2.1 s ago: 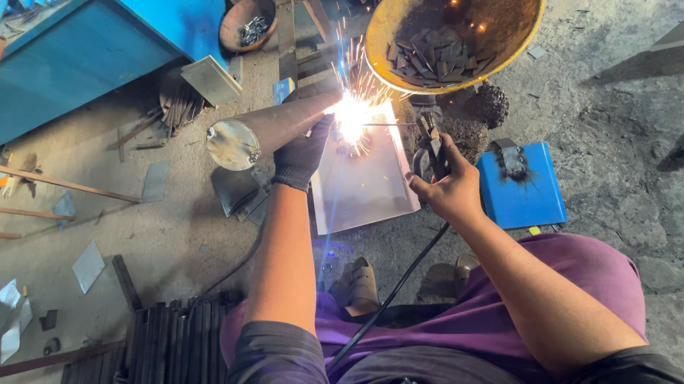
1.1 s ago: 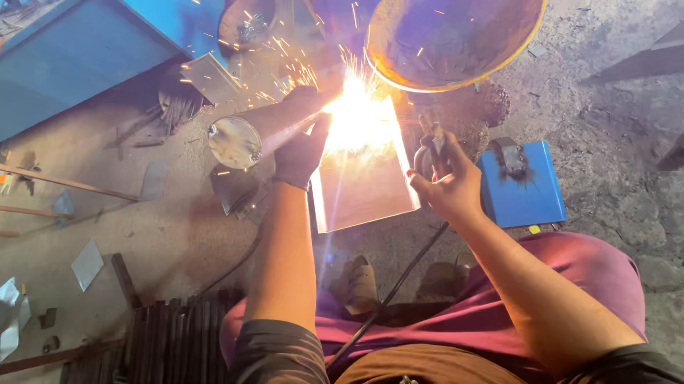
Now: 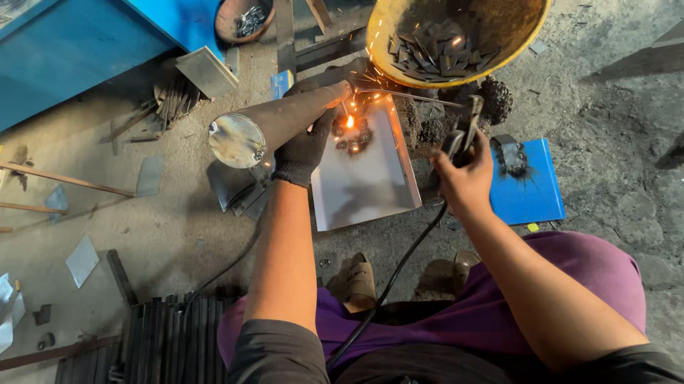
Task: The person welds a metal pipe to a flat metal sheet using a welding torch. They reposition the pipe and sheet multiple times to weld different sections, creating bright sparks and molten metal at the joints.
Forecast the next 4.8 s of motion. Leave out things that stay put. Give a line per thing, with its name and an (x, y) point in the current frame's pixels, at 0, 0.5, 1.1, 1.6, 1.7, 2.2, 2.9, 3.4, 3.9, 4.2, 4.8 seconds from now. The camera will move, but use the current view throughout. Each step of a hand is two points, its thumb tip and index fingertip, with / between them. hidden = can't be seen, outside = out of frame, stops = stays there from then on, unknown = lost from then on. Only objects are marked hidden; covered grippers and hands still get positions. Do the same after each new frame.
metal pipe: (283, 117) (285, 122) (286, 120) (286, 119) (284, 118) (285, 117) (285, 119) (285, 118) (307, 124) (361, 112) (450, 37)
welding electrode holder with cable: (461, 139) (450, 165) (434, 168) (434, 168) (435, 168) (442, 164) (438, 164) (445, 166) (442, 164) (446, 155) (335, 225)
left hand: (335, 109)/(318, 91) (336, 115)/(319, 91) (339, 109)/(327, 95) (339, 114)/(324, 103) (338, 113)/(325, 101) (341, 109)/(326, 94) (339, 115)/(324, 103) (339, 107)/(325, 92) (333, 121)/(324, 94) (323, 196)/(314, 207) (358, 223)/(356, 237)
right hand: (435, 154)/(459, 129) (442, 150)/(446, 151) (430, 150)/(426, 154) (429, 148)/(427, 161) (430, 149)/(426, 158) (437, 146)/(440, 150) (429, 148)/(430, 151) (439, 144)/(446, 147) (436, 143)/(445, 144) (421, 168)/(445, 136) (350, 247)/(327, 213)

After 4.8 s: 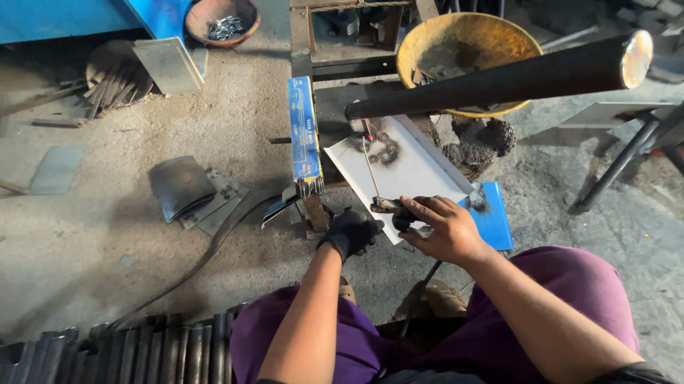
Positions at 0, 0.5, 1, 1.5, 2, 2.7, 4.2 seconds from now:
metal pipe: (502, 83) (523, 75) (515, 67) (516, 64) (514, 62) (516, 59) (510, 57)
welding electrode holder with cable: (400, 210) (391, 206) (388, 204) (386, 203) (392, 197) (400, 195) (409, 190)
left hand: (384, 223)/(374, 238) (384, 211)/(385, 230) (393, 215)/(408, 217) (387, 209)/(405, 219) (385, 206)/(404, 223) (386, 206)/(403, 223) (391, 205)/(405, 225)
right hand: (404, 234)/(401, 197) (394, 230)/(391, 193) (391, 227)/(388, 188) (391, 229)/(386, 190) (391, 222)/(396, 180) (395, 223)/(401, 178) (399, 218)/(412, 173)

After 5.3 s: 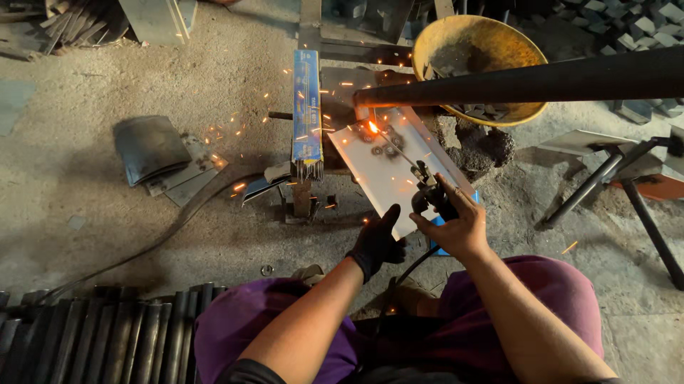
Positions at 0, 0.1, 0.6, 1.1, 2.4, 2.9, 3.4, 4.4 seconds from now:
metal pipe: (524, 83) (523, 83) (529, 85) (498, 99) (309, 22) (257, 145) (253, 155) (246, 155)
flat metal sheet with folded edges: (401, 169) (400, 168) (399, 172) (402, 176) (477, 66) (380, 48) (361, 64) (356, 60)
welding electrode holder with cable: (431, 191) (428, 190) (451, 191) (572, 209) (610, 206) (493, 204) (462, 188) (459, 186)
left hand: (396, 208)/(403, 220) (398, 206)/(407, 227) (397, 209)/(404, 225) (392, 220)/(381, 242) outside (238, 126)/(240, 126) (221, 144)/(214, 143) (214, 145)/(214, 145)
right hand: (413, 216)/(438, 173) (413, 215)/(438, 173) (429, 211)/(449, 176) (600, 190)/(570, 193) (631, 213)/(601, 197) (462, 229)/(507, 184) (435, 213)/(477, 169) (431, 213)/(473, 171)

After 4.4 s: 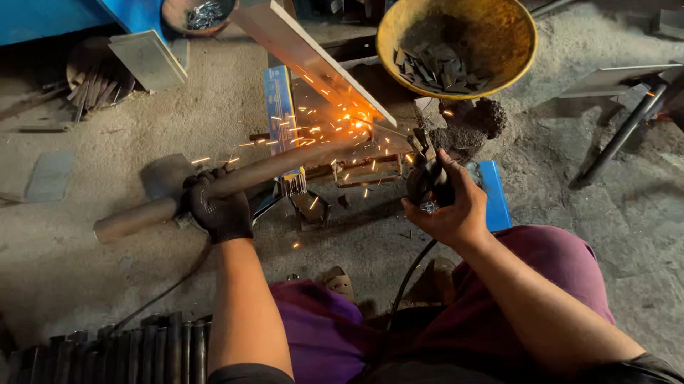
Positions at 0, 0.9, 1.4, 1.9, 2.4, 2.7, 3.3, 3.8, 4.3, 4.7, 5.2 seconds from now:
metal pipe: (233, 182) (235, 182) (233, 184) (232, 184) (231, 186) (231, 185) (231, 184) (232, 185) (227, 185) (236, 183) (251, 186)
flat metal sheet with folded edges: (312, 62) (317, 67) (316, 68) (318, 68) (320, 71) (321, 71) (319, 73) (320, 74) (338, 61) (372, 63) (393, 69)
welding electrode holder with cable: (429, 171) (426, 176) (433, 171) (432, 166) (432, 164) (433, 163) (431, 164) (432, 163) (449, 167) (448, 163) (442, 161)
left hand: (200, 182)/(201, 181) (203, 182)/(202, 183) (203, 184)/(197, 183) (205, 182)/(197, 182) (203, 183)/(199, 180) (203, 184)/(201, 183) (200, 182)/(198, 181) (200, 187)/(197, 184) (215, 182)/(200, 176) (248, 176)/(225, 167) (274, 178)/(250, 166)
right hand: (406, 204)/(439, 151) (403, 204)/(436, 153) (408, 201)/(442, 150) (411, 199)/(442, 150) (411, 197)/(444, 149) (410, 194)/(446, 146) (410, 194)/(442, 147) (409, 194)/(441, 147) (426, 196)/(459, 147) (427, 192)/(459, 143) (423, 190)/(453, 141)

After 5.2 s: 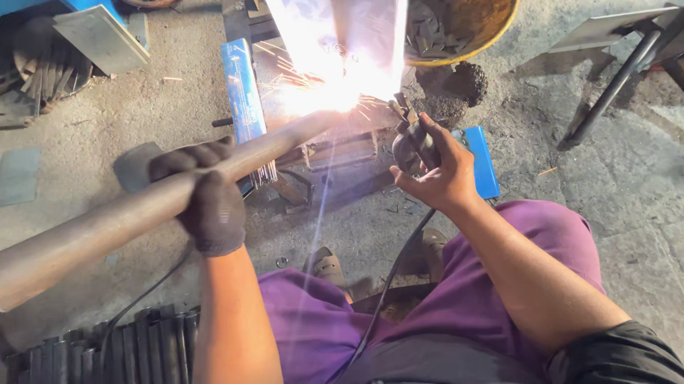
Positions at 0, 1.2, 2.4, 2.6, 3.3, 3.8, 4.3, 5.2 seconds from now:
metal pipe: (192, 186) (183, 198) (175, 164) (168, 157) (172, 141) (178, 122) (177, 111) (170, 91)
flat metal sheet with folded edges: (342, 37) (332, 32) (314, 25) (307, 22) (296, 22) (300, 26) (293, 22) (283, 20)
welding electrode holder with cable: (413, 137) (406, 138) (402, 145) (402, 144) (397, 152) (397, 150) (398, 153) (395, 157)
left hand: (217, 175)/(190, 162) (243, 156)/(216, 158) (250, 121)/(223, 123) (245, 115)/(219, 118) (248, 104)/(229, 109) (257, 89)/(247, 101) (255, 76)/(245, 87) (251, 66)/(244, 78)
right hand: (395, 170)/(423, 114) (390, 171)/(416, 119) (385, 174)/(411, 126) (384, 172)/(411, 127) (381, 178)/(409, 132) (379, 176)/(407, 131) (381, 177)/(408, 136) (379, 179)/(398, 145)

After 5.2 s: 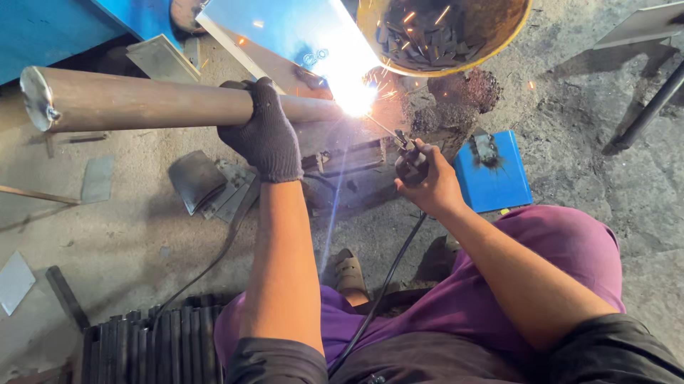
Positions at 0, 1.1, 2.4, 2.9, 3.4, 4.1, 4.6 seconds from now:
metal pipe: (195, 106) (200, 78) (203, 79) (201, 78) (194, 84) (303, 188) (373, 249)
flat metal sheet with folded edges: (289, 38) (289, 33) (287, 35) (286, 32) (283, 35) (414, 34) (470, 104)
welding electrode holder with cable: (410, 159) (406, 167) (397, 172) (397, 171) (427, 155) (442, 150) (451, 146)
left hand: (262, 81)/(257, 91) (273, 64)/(262, 69) (274, 63)/(264, 70) (272, 64)/(266, 74) (268, 68)/(256, 75) (352, 140)/(338, 139) (392, 243)/(391, 238)
right hand: (395, 181)/(414, 148) (394, 187)/(413, 157) (389, 192)/(408, 165) (389, 191)/(401, 166) (404, 173)/(437, 147) (422, 179)/(449, 135) (426, 178)/(460, 129)

